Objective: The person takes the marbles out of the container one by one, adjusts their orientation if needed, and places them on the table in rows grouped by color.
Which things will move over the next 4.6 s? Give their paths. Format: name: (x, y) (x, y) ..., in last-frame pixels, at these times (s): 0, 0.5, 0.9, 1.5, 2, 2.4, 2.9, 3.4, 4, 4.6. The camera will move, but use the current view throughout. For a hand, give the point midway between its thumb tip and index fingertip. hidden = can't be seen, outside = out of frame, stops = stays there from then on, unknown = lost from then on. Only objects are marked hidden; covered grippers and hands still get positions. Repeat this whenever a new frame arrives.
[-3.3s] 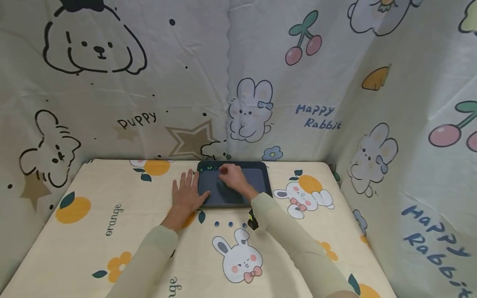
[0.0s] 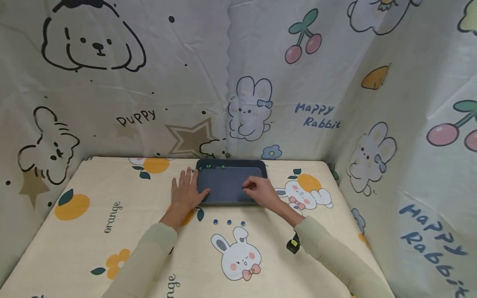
blue marble: (243, 188) (250, 208) (254, 217) (253, 223) stops
right hand: (242, 188) (249, 207) (253, 215) (253, 221) (253, 222) (253, 222) (253, 223) (252, 207) (223, 178) (207, 168)

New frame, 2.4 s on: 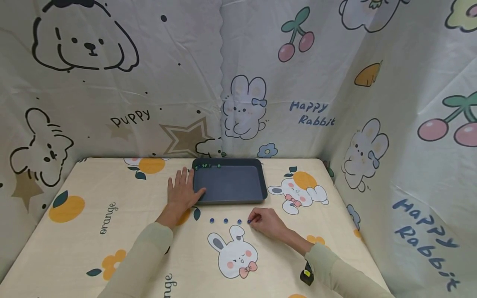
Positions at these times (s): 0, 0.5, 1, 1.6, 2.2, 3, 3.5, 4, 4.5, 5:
blue marble: (200, 166) (200, 166) (200, 166) (200, 166) (200, 166) (200, 165) (199, 166) (199, 166) (199, 165) (215, 162)
right hand: (249, 221) (249, 221) (248, 205) (219, 177) (203, 168) (200, 165) (199, 166) (199, 166) (199, 165) (215, 163)

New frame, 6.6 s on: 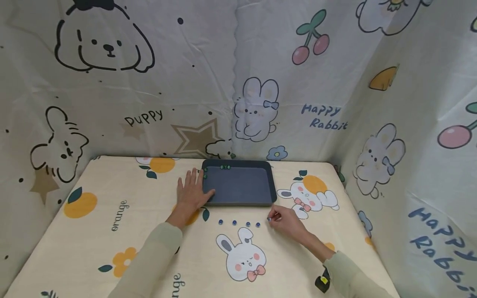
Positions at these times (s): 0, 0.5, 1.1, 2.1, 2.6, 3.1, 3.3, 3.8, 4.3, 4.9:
green marble: (205, 175) (205, 175) (205, 175) (205, 175) (205, 175) (205, 175) (205, 175) (203, 176) (211, 171) (240, 179)
right hand: (268, 218) (269, 224) (269, 226) (270, 210) (247, 182) (217, 174) (209, 175) (205, 175) (214, 172) (240, 178)

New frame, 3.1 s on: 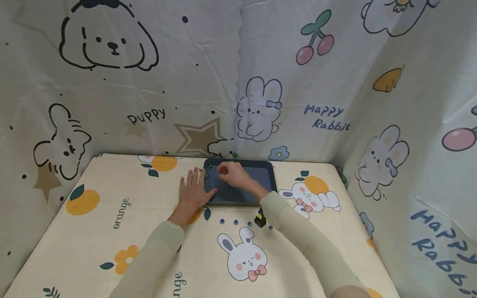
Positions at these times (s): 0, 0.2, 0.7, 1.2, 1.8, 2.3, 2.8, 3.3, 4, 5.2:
green marble: (207, 175) (207, 175) (207, 176) (215, 170) (243, 177) (242, 201) (229, 223) (221, 239) stops
right hand: (219, 174) (211, 174) (207, 174) (216, 171) (242, 177) (242, 199) (230, 222) (224, 238) stops

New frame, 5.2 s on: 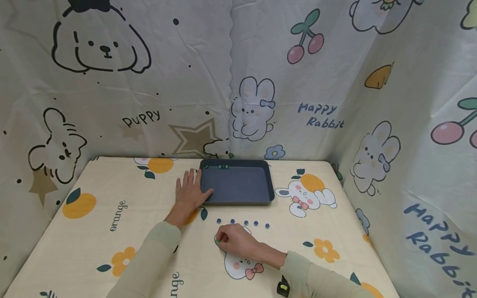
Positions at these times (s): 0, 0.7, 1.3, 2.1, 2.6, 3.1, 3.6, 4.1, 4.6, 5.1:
green marble: (227, 166) (227, 166) (227, 166) (227, 167) (226, 166) (228, 167) (231, 166) (236, 171) (230, 201) (231, 227)
right hand: (219, 240) (223, 200) (226, 171) (227, 165) (226, 166) (229, 167) (232, 166) (235, 171) (231, 200) (230, 226)

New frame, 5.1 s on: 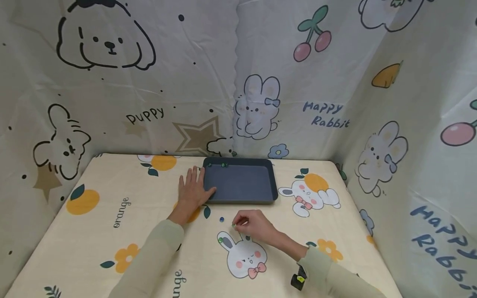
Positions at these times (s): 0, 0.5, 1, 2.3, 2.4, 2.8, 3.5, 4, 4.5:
green marble: (234, 226) (233, 237) stops
right hand: (233, 225) (233, 236) (232, 237) (233, 238) (233, 238) (233, 238) (233, 204) (227, 169) (225, 163)

